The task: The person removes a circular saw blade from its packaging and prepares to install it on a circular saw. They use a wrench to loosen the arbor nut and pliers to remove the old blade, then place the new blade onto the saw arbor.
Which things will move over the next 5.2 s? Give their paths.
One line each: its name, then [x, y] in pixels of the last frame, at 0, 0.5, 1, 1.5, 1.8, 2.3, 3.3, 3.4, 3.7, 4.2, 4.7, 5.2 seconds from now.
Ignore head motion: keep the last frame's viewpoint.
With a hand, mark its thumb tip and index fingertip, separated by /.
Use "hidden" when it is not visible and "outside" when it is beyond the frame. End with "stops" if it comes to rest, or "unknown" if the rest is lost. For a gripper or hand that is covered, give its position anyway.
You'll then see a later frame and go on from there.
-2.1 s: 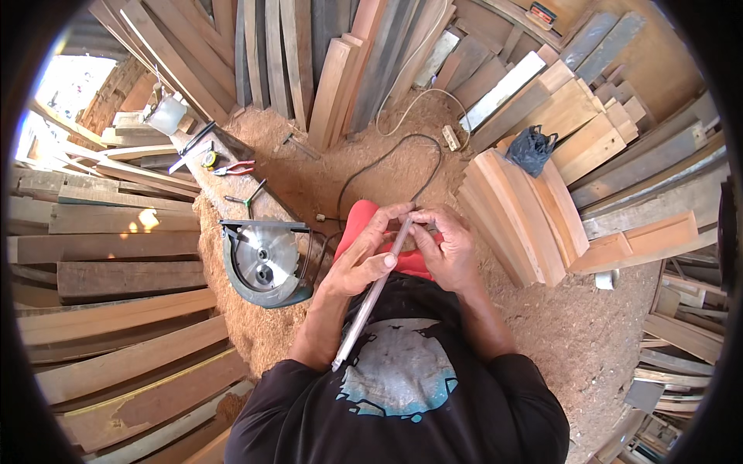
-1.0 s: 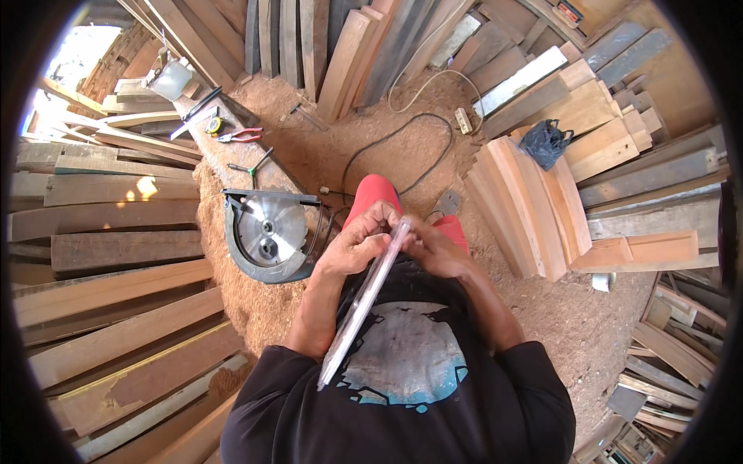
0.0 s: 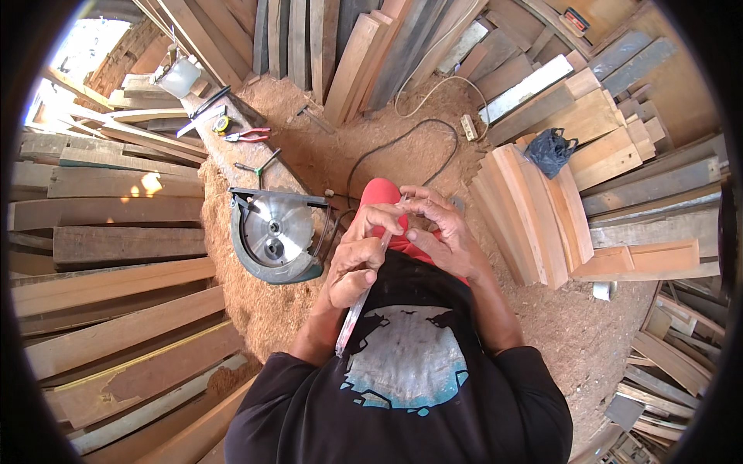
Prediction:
new silver circular saw blade: hidden [381, 277] [375, 279] [373, 296] [372, 287] [406, 221] [408, 202] [404, 203] [373, 184] [303, 157] [298, 159] [375, 214]
red and clear plastic blade package: [368, 281] [378, 284] [372, 283] [362, 293] [361, 293] [337, 286] [328, 287] [327, 286] [322, 281] [331, 260] [463, 178] [466, 164]
left hand: [374, 278]/[375, 269] [377, 282]/[381, 230] [346, 270]/[352, 255] [355, 276]/[361, 245] [354, 276]/[372, 228] [332, 261]/[369, 218] [368, 208]/[362, 187] [368, 201]/[363, 185] [322, 180]/[334, 169] [261, 175]/[266, 159] [256, 182]/[257, 162] [322, 201]/[335, 194]
right hand: [405, 236]/[402, 204] [402, 246]/[404, 193] [421, 254]/[401, 213] [399, 281]/[387, 276] [392, 268]/[385, 268] [448, 193]/[445, 190] [458, 172]/[451, 171] [455, 171]/[447, 169] [420, 174]/[405, 165] [375, 224]/[374, 230] [485, 205]/[487, 194] [491, 193]/[492, 183]

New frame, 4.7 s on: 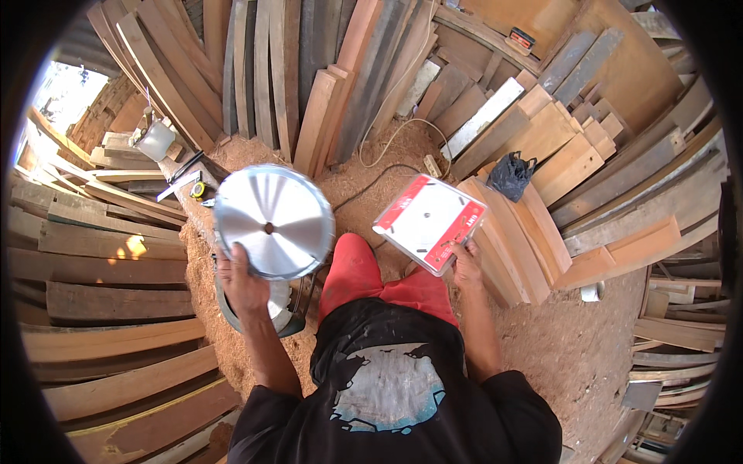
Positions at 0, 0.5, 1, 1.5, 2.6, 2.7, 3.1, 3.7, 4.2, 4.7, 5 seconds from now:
new silver circular saw blade: [271, 225] [345, 269] [347, 279] [350, 278] [350, 285] [352, 285] [355, 285] [358, 279] [368, 278] stops
red and clear plastic blade package: [428, 220] [430, 206] [419, 207] [421, 215] [416, 217] [419, 217] [427, 225] [432, 229] [430, 229] [427, 224] [425, 210]
left hand: [236, 249]/[235, 230] [296, 261]/[307, 254] [298, 270]/[310, 261] [299, 268]/[313, 263] [302, 267]/[309, 276] [302, 268]/[309, 276] [308, 266]/[314, 275] [310, 259]/[315, 274] [322, 259]/[326, 272] [327, 255]/[331, 270] [328, 252]/[329, 266]

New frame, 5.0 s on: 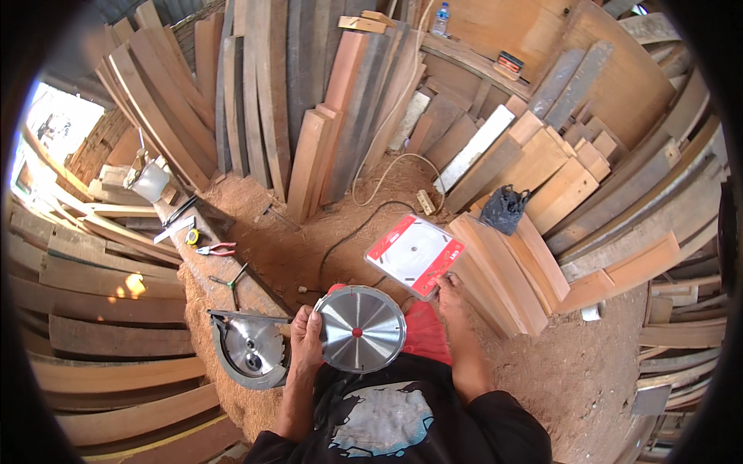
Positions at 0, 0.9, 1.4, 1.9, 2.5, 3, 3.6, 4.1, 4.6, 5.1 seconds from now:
new silver circular saw blade: [358, 331] [380, 278] [422, 204] [447, 185] [493, 158] [489, 146] [484, 146] [484, 139] [485, 143] [503, 130]
red and clear plastic blade package: [414, 254] [455, 198] [525, 205] [567, 177] [617, 124] [605, 111] [597, 114] [597, 118] [594, 121] [590, 116]
left hand: [314, 312]/[317, 325] [340, 254]/[344, 267] [385, 174]/[389, 187] [421, 152]/[418, 166] [475, 131]/[470, 141] [474, 123]/[468, 133] [470, 124]/[462, 135] [470, 119]/[461, 127] [469, 122]/[464, 131] [483, 110]/[479, 121]
right hand: [437, 277]/[436, 272] [486, 213]/[482, 207] [560, 222]/[559, 218] [596, 192]/[596, 188] [636, 133]/[637, 125] [625, 115]/[623, 110] [618, 111]/[616, 105] [617, 113]/[615, 108] [606, 120]/[611, 114] [521, 127]/[520, 130]

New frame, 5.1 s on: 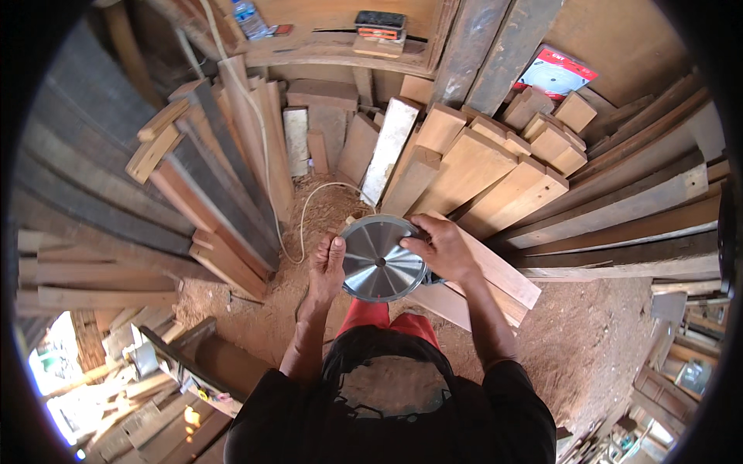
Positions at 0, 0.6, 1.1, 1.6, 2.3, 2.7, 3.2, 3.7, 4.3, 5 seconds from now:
new silver circular saw blade: [381, 260] [357, 381] [338, 419] [322, 436] [332, 444] [341, 454] outside outside [348, 460] [370, 436]
clear plastic blade edge guard strip: hidden hidden hidden hidden hidden hidden hidden hidden [318, 462] outside
left hand: [340, 239]/[343, 251] [332, 375]/[331, 370] [306, 415]/[311, 413] [293, 422]/[298, 420] [306, 434]/[309, 436] [316, 443]/[320, 439] [329, 459]/[326, 459] [331, 458]/[331, 458] [301, 463]/[306, 463] outside
right hand: [411, 236]/[415, 226] [377, 352]/[372, 343] [348, 395]/[347, 389] [336, 429]/[341, 425] [347, 431]/[349, 428] [359, 451]/[360, 450] [334, 459]/[333, 455] [338, 461]/[339, 457] [348, 455]/[352, 453] [379, 431]/[376, 430]

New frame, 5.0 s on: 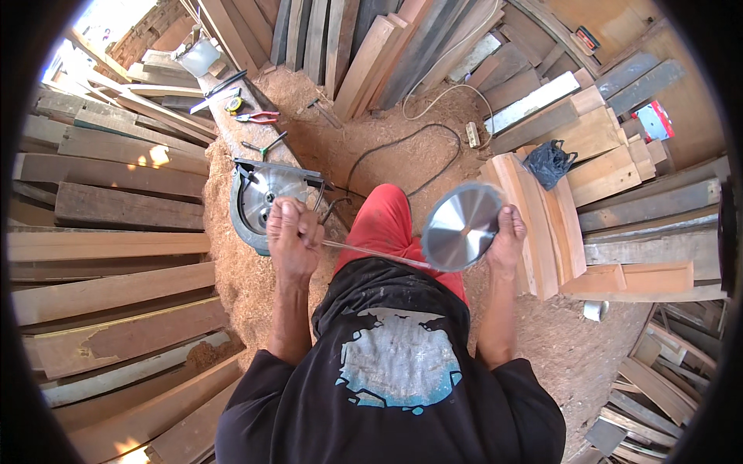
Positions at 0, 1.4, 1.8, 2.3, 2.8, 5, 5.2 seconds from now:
new silver circular saw blade: [464, 227] [393, 173] [377, 192] [391, 219] [405, 233] [386, 227] [402, 209]
clear plastic blade edge guard strip: [371, 252] [385, 268] [503, 231] hidden hidden hidden hidden
left hand: [289, 204]/[302, 212] [374, 192]/[378, 193] [351, 196]/[355, 189] [373, 221]/[374, 216] [387, 232]/[392, 229] [346, 232]/[349, 223] [262, 226]/[256, 217]
right hand: [502, 207]/[493, 211] [408, 227]/[398, 232] [508, 217]/[498, 220] [555, 247]/[548, 249] [502, 255]/[511, 232] [423, 224]/[413, 213] [437, 209]/[427, 197]

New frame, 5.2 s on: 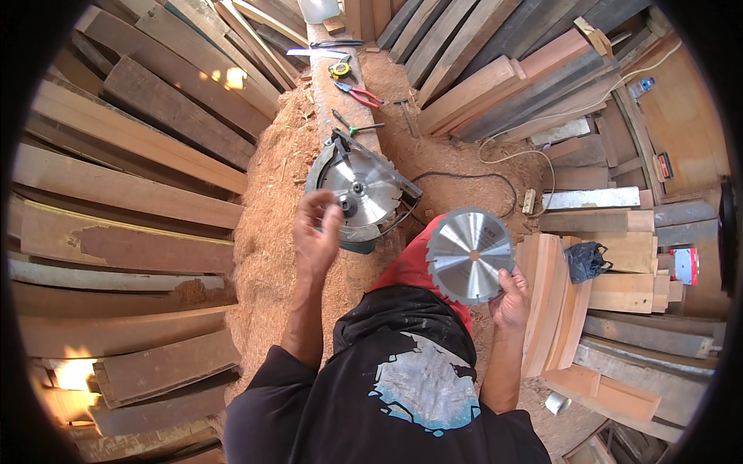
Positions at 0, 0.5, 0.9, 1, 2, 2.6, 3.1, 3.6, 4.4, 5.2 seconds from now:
new silver circular saw blade: [472, 256] [439, 275] [405, 284] [391, 285] [330, 303] [388, 299] [398, 302] stops
left hand: [338, 210]/[333, 197] [313, 185]/[311, 175] [300, 191]/[299, 184] [285, 217]/[289, 213] [310, 284]/[314, 272] [352, 279]/[354, 270] [373, 286]/[359, 264] [387, 282]/[381, 257] [350, 213]/[338, 187] [350, 218]/[335, 197]
right hand: [503, 272]/[498, 256] [469, 280]/[462, 272] [434, 284]/[424, 277] [417, 286]/[408, 281] [444, 253]/[434, 251] [421, 286]/[407, 281] [431, 297]/[430, 293] [452, 221]/[454, 218] [405, 173]/[402, 176] [393, 170]/[389, 173]

